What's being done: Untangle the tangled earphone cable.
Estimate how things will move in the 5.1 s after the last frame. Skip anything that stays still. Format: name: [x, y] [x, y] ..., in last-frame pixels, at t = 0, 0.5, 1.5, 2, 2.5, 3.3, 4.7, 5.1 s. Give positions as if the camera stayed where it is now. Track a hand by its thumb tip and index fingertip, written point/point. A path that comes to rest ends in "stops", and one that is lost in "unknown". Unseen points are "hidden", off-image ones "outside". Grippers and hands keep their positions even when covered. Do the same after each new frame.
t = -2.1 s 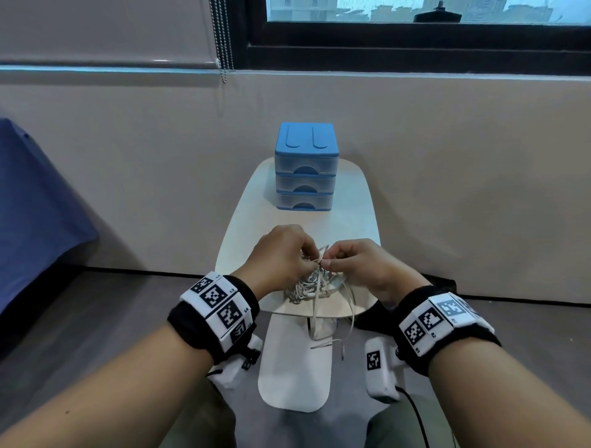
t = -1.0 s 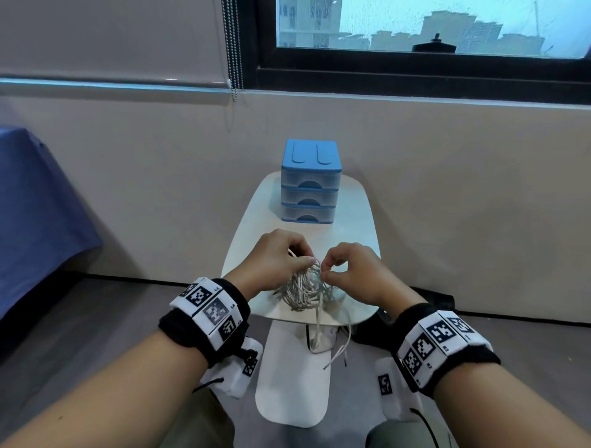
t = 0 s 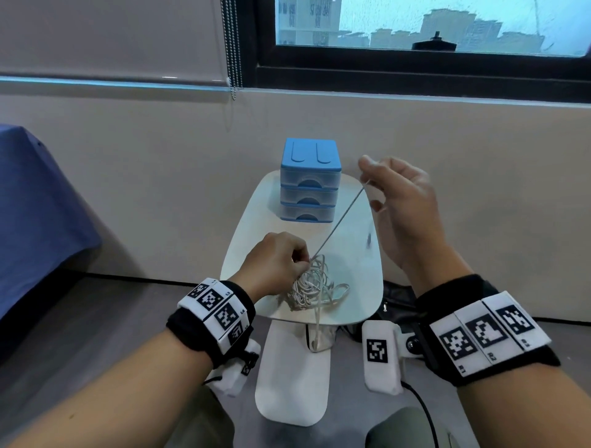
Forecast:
tangled white earphone cable: [312, 286] [312, 285] [305, 283] [309, 284] [308, 283] [303, 287] [302, 291] [302, 294]
left hand: [307, 263]/[307, 267] [306, 264]/[305, 268] [310, 247]/[309, 250] [312, 256]/[309, 259] [312, 258]/[298, 271] [301, 273]/[296, 274] [310, 270]/[308, 259] [311, 272]/[305, 254]
right hand: [357, 159]/[367, 186] [356, 223]/[375, 217] [321, 262]/[326, 275] [323, 180]/[335, 201] [361, 153]/[371, 183] [359, 238]/[363, 223] [311, 270]/[316, 272] [312, 272]/[314, 268]

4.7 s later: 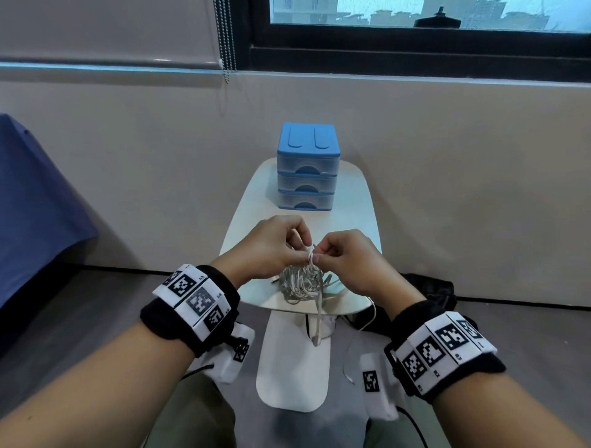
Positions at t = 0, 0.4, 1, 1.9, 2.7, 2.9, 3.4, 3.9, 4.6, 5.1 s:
tangled white earphone cable: [302, 281] [302, 283] [297, 264] [291, 270] [289, 280] [299, 277] [306, 281] [303, 279] [303, 279] [301, 270]
left hand: [310, 259]/[308, 247] [311, 261]/[305, 242] [296, 230]/[279, 213] [301, 241]/[303, 240] [304, 247]/[283, 246] [308, 252]/[293, 248] [305, 258]/[305, 252] [294, 249]/[308, 251] [303, 254]/[307, 237] [306, 226]/[302, 212]
right hand: [311, 259]/[316, 261] [312, 261]/[314, 257] [313, 243]/[312, 240] [413, 46]/[408, 69] [301, 247]/[303, 251] [322, 236]/[321, 244] [326, 250]/[325, 258] [315, 256]/[323, 262] [315, 243]/[311, 230] [313, 225]/[322, 235]

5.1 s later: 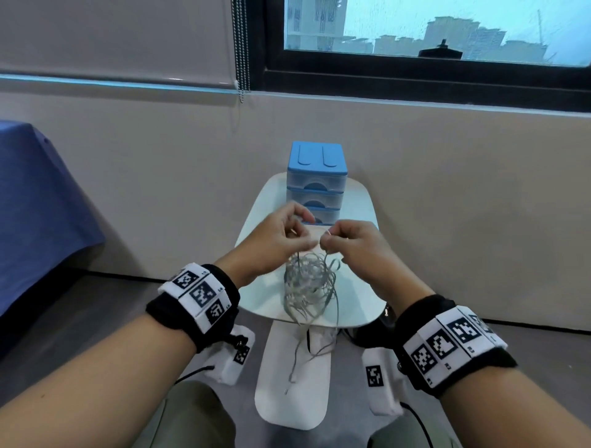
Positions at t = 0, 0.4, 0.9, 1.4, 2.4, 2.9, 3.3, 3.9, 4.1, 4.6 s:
tangled white earphone cable: [307, 283] [311, 285] [292, 288] [291, 287] [287, 283] [294, 283] [303, 290] [311, 276] [314, 274] [318, 270]
left hand: [313, 241]/[310, 227] [330, 268]/[330, 268] [308, 263]/[306, 266] [310, 259]/[299, 270] [310, 246]/[305, 239] [298, 264]/[309, 234] [308, 251]/[305, 228] [324, 237]/[328, 234] [322, 254]/[324, 243] [324, 255]/[322, 246]
right hand: [320, 239]/[328, 250] [312, 200]/[305, 193] [365, 267]/[374, 273] [417, 145]/[409, 167] [307, 244]/[313, 249] [322, 243]/[321, 230] [305, 263]/[315, 263] [318, 242]/[321, 248] [326, 246]/[327, 241] [331, 215]/[319, 220]

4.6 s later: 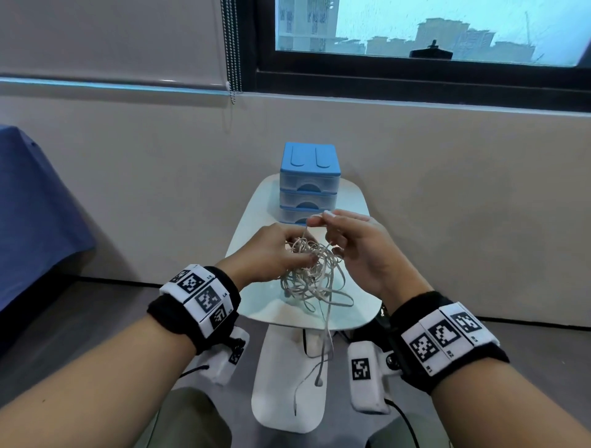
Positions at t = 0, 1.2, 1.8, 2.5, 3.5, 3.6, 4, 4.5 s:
tangled white earphone cable: [312, 272] [313, 271] [306, 270] [300, 280] [291, 272] [293, 273] [299, 278] [298, 283]
left hand: [318, 258]/[317, 248] [321, 243]/[302, 254] [320, 241]/[308, 247] [308, 250]/[302, 255] [291, 240]/[287, 246] [292, 238]/[288, 246] [300, 245]/[298, 252] [300, 236]/[295, 243]
right hand: [324, 217]/[313, 222] [398, 141]/[410, 164] [355, 164]/[348, 183] [453, 115]/[461, 148] [389, 236]/[387, 240] [409, 225]/[407, 229] [322, 281]/[331, 273] [323, 285]/[323, 289]

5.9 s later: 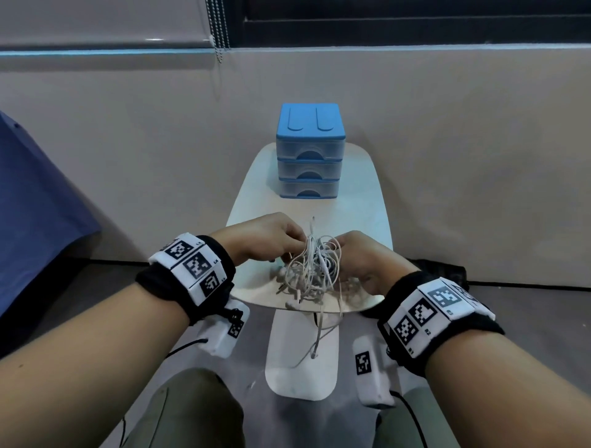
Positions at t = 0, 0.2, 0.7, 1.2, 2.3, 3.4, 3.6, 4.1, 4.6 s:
tangled white earphone cable: [312, 267] [309, 269] [306, 265] [309, 261] [315, 273] [306, 275] stops
left hand: [300, 249]/[297, 262] [297, 249]/[303, 250] [298, 220]/[306, 215] [306, 173]/[308, 168] [320, 263]/[324, 249] [314, 265]/[318, 249] [310, 268]/[314, 249] [308, 258]/[301, 237] [310, 267]/[293, 254]
right hand: [317, 266]/[321, 271] [322, 267]/[317, 269] [325, 269]/[330, 251] [317, 206]/[310, 216] [374, 151]/[357, 93] [390, 104]/[377, 133] [526, 24]/[494, 37] [415, 218]/[420, 238] [312, 253]/[320, 258]

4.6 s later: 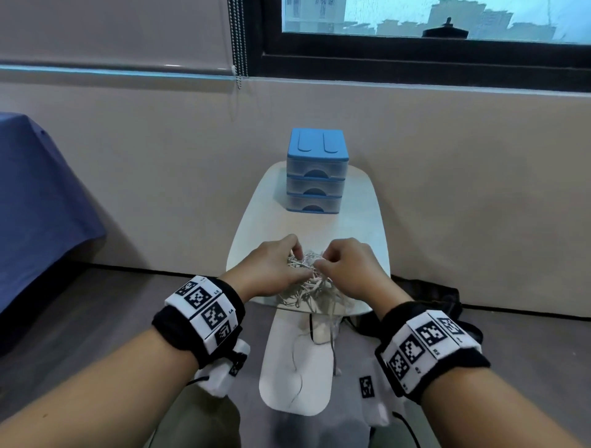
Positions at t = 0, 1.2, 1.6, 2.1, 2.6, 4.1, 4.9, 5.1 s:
tangled white earphone cable: [307, 279] [316, 218] [320, 258] [312, 267] [314, 271] [310, 278] [306, 277] [303, 279]
left hand: [314, 272]/[299, 259] [313, 212]/[319, 182] [326, 254]/[320, 218] [311, 247]/[316, 251] [317, 257]/[320, 256] [316, 254]/[318, 258] [310, 259]/[312, 253] [302, 256]/[310, 259]
right hand: [317, 260]/[323, 265] [337, 232]/[342, 236] [333, 261]/[336, 266] [324, 266]/[327, 268] [329, 270]/[335, 260] [326, 268]/[338, 253] [327, 265]/[341, 248] [330, 269]/[339, 249]

